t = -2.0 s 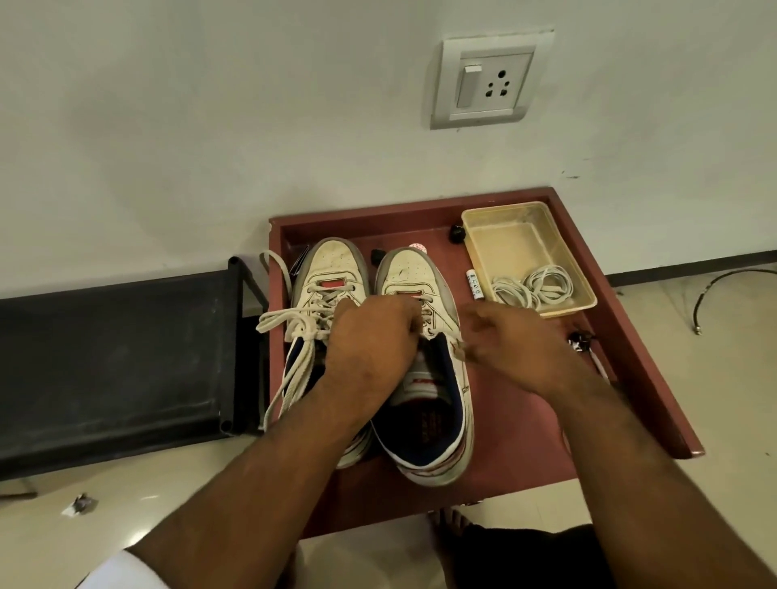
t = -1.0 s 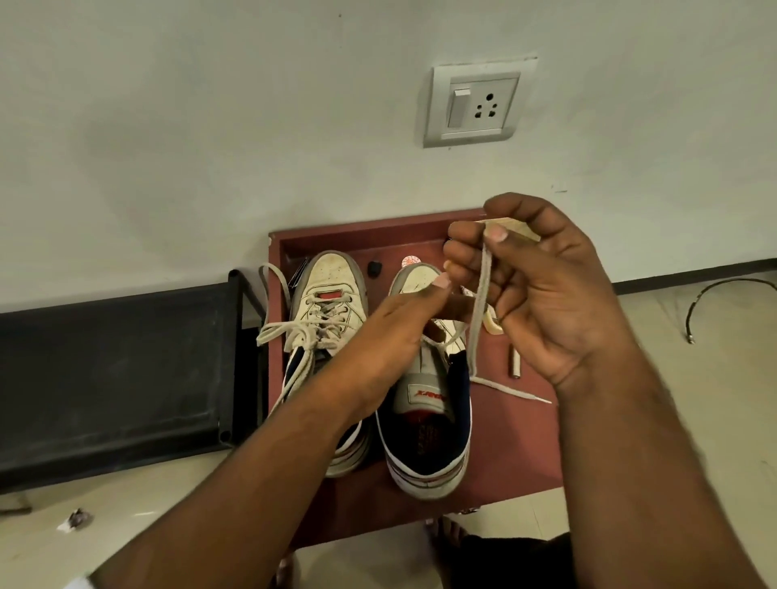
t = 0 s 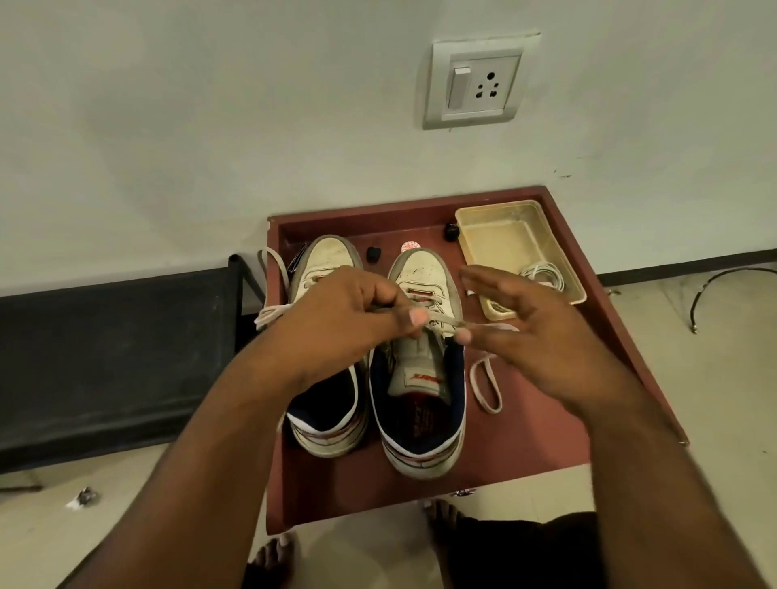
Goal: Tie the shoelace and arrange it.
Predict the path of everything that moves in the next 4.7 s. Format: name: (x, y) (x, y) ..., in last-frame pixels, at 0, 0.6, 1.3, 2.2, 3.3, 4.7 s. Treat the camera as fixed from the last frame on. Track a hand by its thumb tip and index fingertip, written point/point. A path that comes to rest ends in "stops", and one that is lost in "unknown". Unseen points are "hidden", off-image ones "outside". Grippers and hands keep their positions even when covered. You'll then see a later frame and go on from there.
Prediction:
white shoelace: (439, 323) (431, 315) (429, 318) (418, 318) (410, 308) (398, 319)
left hand: (431, 310)/(423, 333) (423, 315)/(407, 316) (410, 354)/(408, 354) (407, 312)/(415, 312) (393, 257)/(395, 264) (372, 319)/(386, 324)
right hand: (457, 338)/(454, 275) (463, 296)/(456, 296) (447, 321)/(441, 321) (419, 334)/(421, 339) (415, 294)/(412, 280) (392, 324)/(384, 326)

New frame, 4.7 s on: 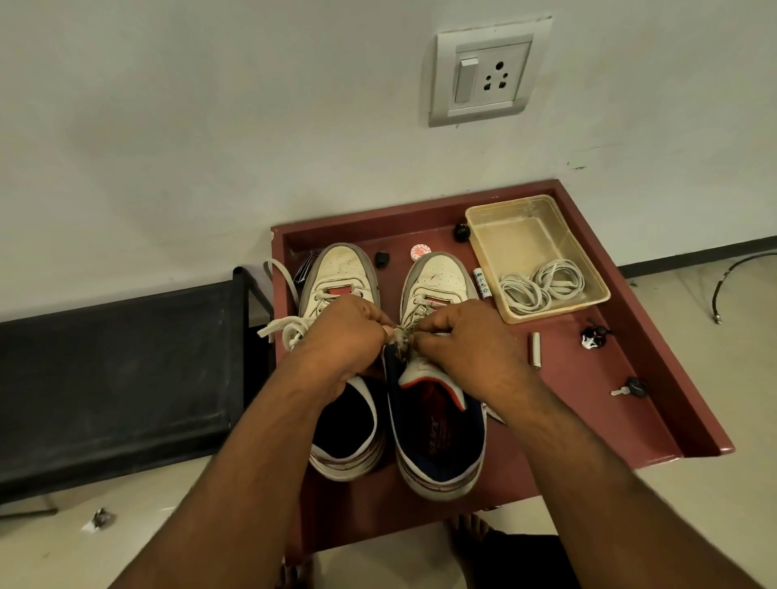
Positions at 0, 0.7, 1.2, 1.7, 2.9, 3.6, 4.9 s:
white shoelace: (413, 328) (382, 324) (399, 333) (366, 321) (413, 325) (411, 325) (425, 320)
left hand: (385, 330)/(400, 334) (222, 237)/(242, 223) (387, 319)/(390, 313) (200, 250)/(210, 251) (375, 329)/(378, 329) (431, 270)/(433, 313) (421, 311)/(426, 296)
right hand: (406, 334)/(399, 337) (409, 334)/(405, 328) (410, 338)/(398, 317) (407, 338)/(398, 321) (465, 337)/(447, 320) (407, 306)/(397, 269) (434, 312)/(437, 297)

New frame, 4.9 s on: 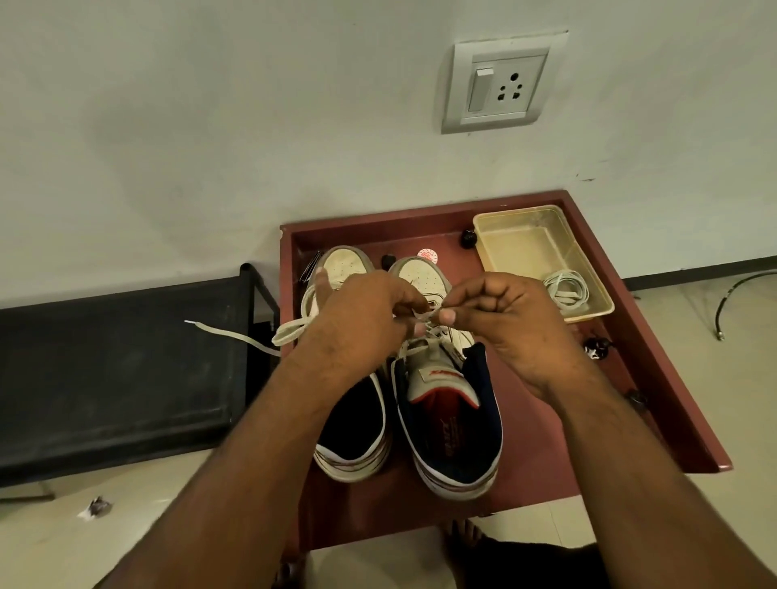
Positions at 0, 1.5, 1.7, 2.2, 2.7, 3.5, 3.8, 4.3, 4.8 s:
white and grey sneaker: (439, 376) (440, 375) (441, 374) (446, 372) (448, 369) (454, 370) stops
white shoelace: (430, 325) (431, 325) (430, 325) (438, 323) (446, 318) (448, 319) (452, 324) (464, 329) (476, 335)
left hand: (426, 316)/(431, 301) (416, 323)/(426, 284) (419, 325)/(412, 251) (437, 327)/(432, 268) (462, 307)/(455, 308) (447, 320)/(444, 325) (447, 323)/(445, 326) (461, 328)/(452, 321) (462, 335)/(465, 321)
right hand: (439, 318)/(443, 304) (426, 341)/(430, 341) (448, 350)/(423, 343) (445, 343)/(450, 340) (461, 314)/(462, 309) (475, 346)/(482, 324) (473, 345)/(464, 329) (483, 325)/(470, 326) (606, 331)/(597, 302)

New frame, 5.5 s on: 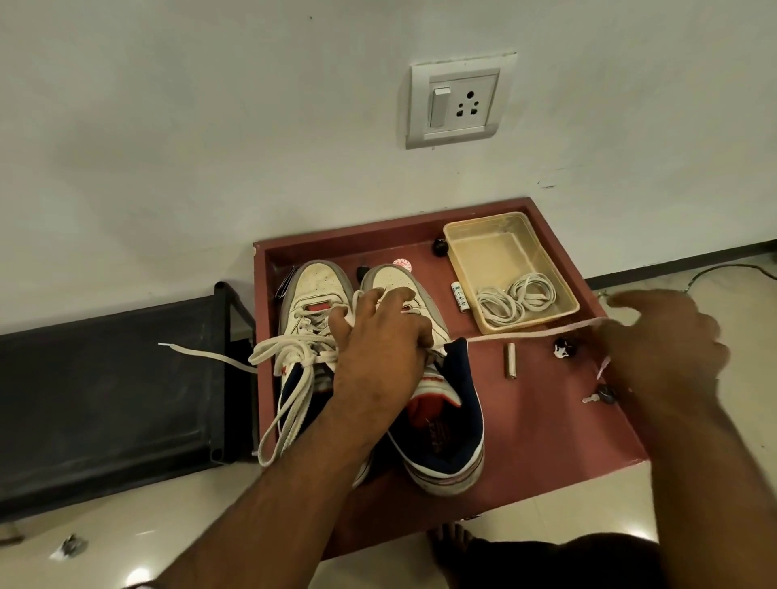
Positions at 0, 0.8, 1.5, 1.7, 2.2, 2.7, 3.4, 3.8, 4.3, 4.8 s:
white and grey sneaker: (430, 378) (427, 379) (419, 378) (419, 378) (413, 373) (417, 373) (409, 378) stops
white shoelace: (449, 342) (437, 344) (406, 338) (404, 336) (405, 332) (418, 334) (410, 337) (444, 328) (399, 329) (397, 327)
left hand: (427, 345)/(430, 338) (423, 346)/(427, 338) (380, 354)/(375, 349) (363, 350)/(357, 348) (358, 341)/(391, 307) (386, 329)/(405, 327) (381, 289)/(374, 302) (464, 336)/(489, 384) (409, 339)/(407, 357) (383, 317)/(369, 324)
right hand: (602, 322)/(605, 305) (465, 346)/(456, 348) (465, 353)/(433, 353) (457, 352)/(438, 354) (455, 358)/(416, 323) (456, 356)/(418, 338) (491, 302)/(482, 299) (495, 241)/(486, 211) (398, 356)/(394, 345) (412, 338)/(401, 304)

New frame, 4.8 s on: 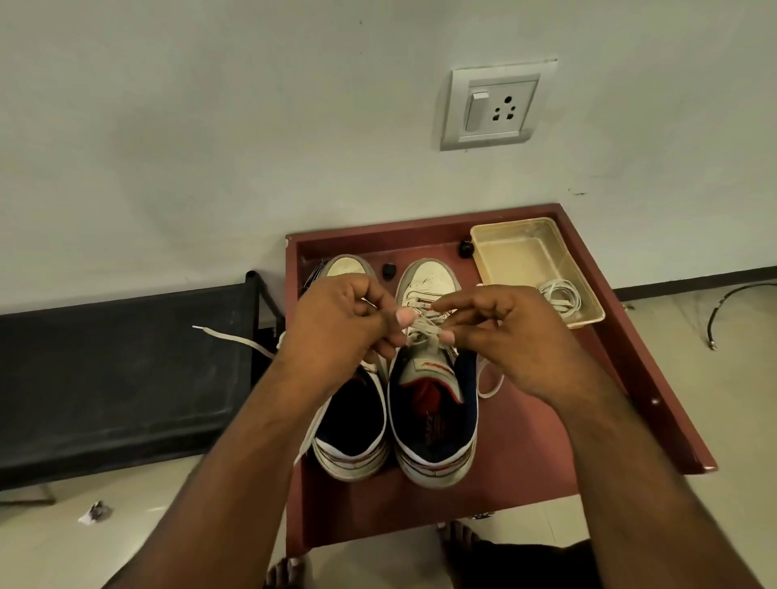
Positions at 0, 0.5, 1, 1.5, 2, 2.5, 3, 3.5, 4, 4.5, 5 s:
white shoelace: (425, 322) (421, 331) (412, 329) (408, 326) (385, 335) (376, 332) (407, 330) (414, 326) (431, 336) (413, 325) (434, 326)
left hand: (412, 311)/(398, 317) (412, 341)/(414, 309) (388, 348)/(403, 303) (383, 324)/(399, 304) (345, 286)/(354, 277) (189, 223)/(203, 214) (389, 325)/(403, 325) (390, 329)/(392, 263) (456, 300)/(449, 329) (427, 274)/(417, 299) (469, 313)/(467, 309)
right hand: (438, 334)/(430, 300) (424, 339)/(419, 329) (414, 338)/(406, 334) (408, 345)/(402, 340) (402, 344)/(398, 341) (402, 346)/(404, 338) (415, 352)/(418, 317) (451, 339)/(438, 325) (428, 318)/(424, 252) (431, 308)/(425, 300) (464, 293)/(462, 295)

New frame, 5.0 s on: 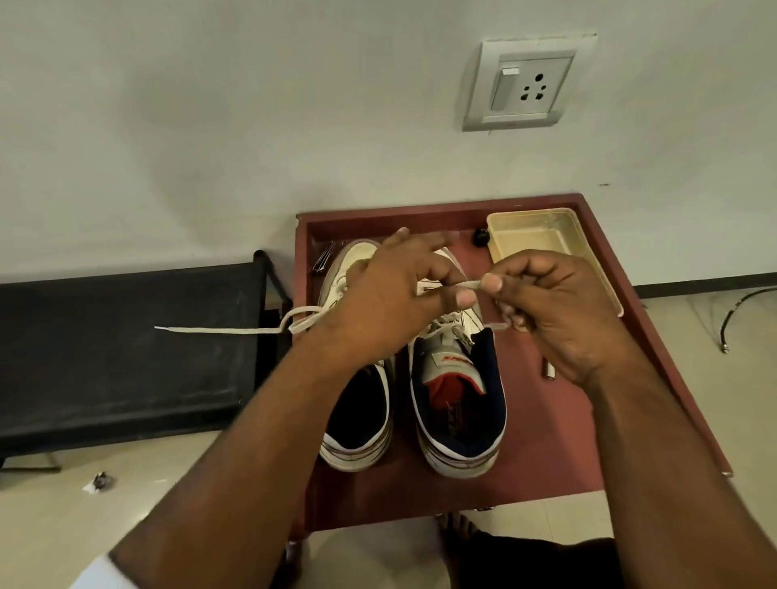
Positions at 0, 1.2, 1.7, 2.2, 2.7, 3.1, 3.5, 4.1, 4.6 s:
white shoelace: (452, 316) (458, 327) (460, 329) (463, 325) (474, 331) (464, 331) (452, 320) (440, 322) (443, 323)
left hand: (490, 303)/(487, 299) (452, 325)/(447, 329) (460, 327)/(453, 329) (467, 327)/(463, 321) (460, 332)/(469, 309) (459, 330)/(464, 304) (432, 290)/(429, 270) (410, 333)/(407, 331) (432, 291)/(422, 295)
right hand: (485, 282)/(482, 284) (476, 346)/(467, 319) (475, 347)/(467, 330) (488, 327)/(478, 329) (689, 275)/(704, 276) (499, 334)/(492, 342) (511, 337)/(499, 309) (508, 356)/(496, 323) (553, 320)/(531, 270)

